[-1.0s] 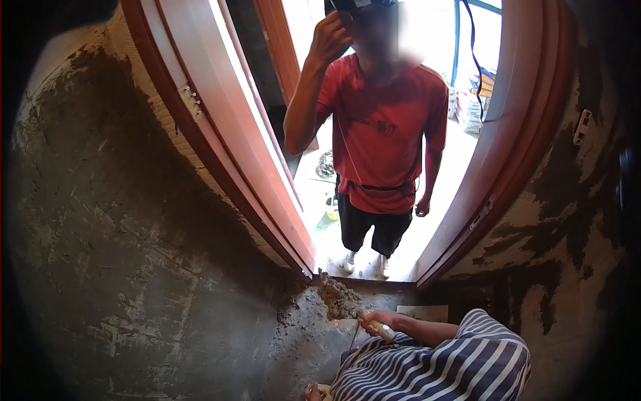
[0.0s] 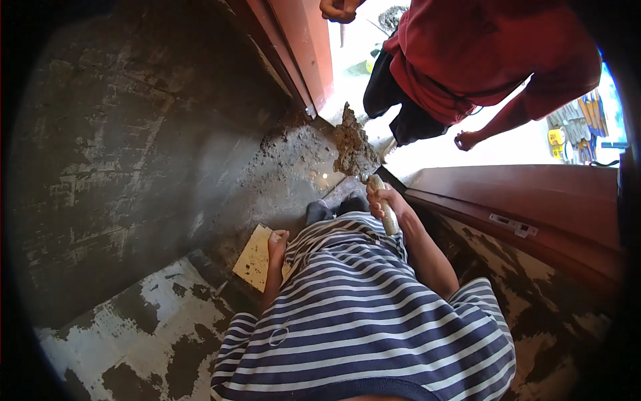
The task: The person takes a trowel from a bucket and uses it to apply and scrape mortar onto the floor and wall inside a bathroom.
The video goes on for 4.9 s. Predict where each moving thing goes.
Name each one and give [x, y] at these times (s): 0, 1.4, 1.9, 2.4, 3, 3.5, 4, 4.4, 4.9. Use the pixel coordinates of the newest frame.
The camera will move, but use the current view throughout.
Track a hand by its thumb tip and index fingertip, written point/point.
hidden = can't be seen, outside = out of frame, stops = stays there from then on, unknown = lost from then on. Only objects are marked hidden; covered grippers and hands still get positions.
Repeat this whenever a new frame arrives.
trowel with a pale wooden handle: [364, 168] [366, 145] [393, 58] [419, 15] [430, 28] [421, 68] [416, 72] [409, 92] [397, 113]
left hand: [288, 233]/[286, 233] [271, 206]/[270, 207] [286, 175]/[283, 178] [318, 175]/[317, 181] [319, 113]/[319, 115] [332, 204]/[329, 206] [343, 183]/[338, 187] [347, 191]/[343, 195] [350, 216]/[349, 219]
right hand: [374, 199]/[372, 194] [377, 175]/[374, 174] [416, 77]/[404, 75] [439, 43]/[437, 49] [432, 50]/[432, 49] [418, 78]/[421, 78] [414, 84]/[417, 86] [412, 99]/[412, 97] [402, 121]/[405, 121]

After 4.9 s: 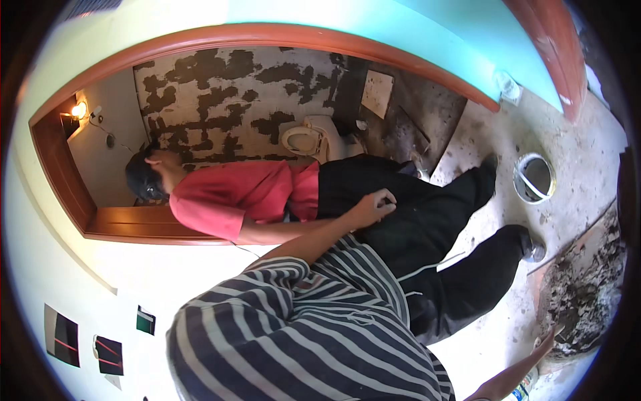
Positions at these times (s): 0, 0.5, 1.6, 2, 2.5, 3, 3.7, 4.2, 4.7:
left hand: [393, 208]/[392, 204] [384, 222]/[387, 217] [387, 306]/[389, 304] [358, 269]/[367, 273] [350, 276]/[358, 280] [352, 267]/[361, 271] [354, 280]/[364, 286] [357, 286]/[369, 294] [357, 287]/[368, 295]
right hand: [552, 325]/[551, 329] [525, 305]/[525, 305] [521, 298]/[521, 297] [465, 294]/[470, 295] [439, 275]/[447, 274] [472, 216]/[475, 221] [490, 193]/[492, 202] [484, 166]/[483, 174] [509, 177]/[511, 186]

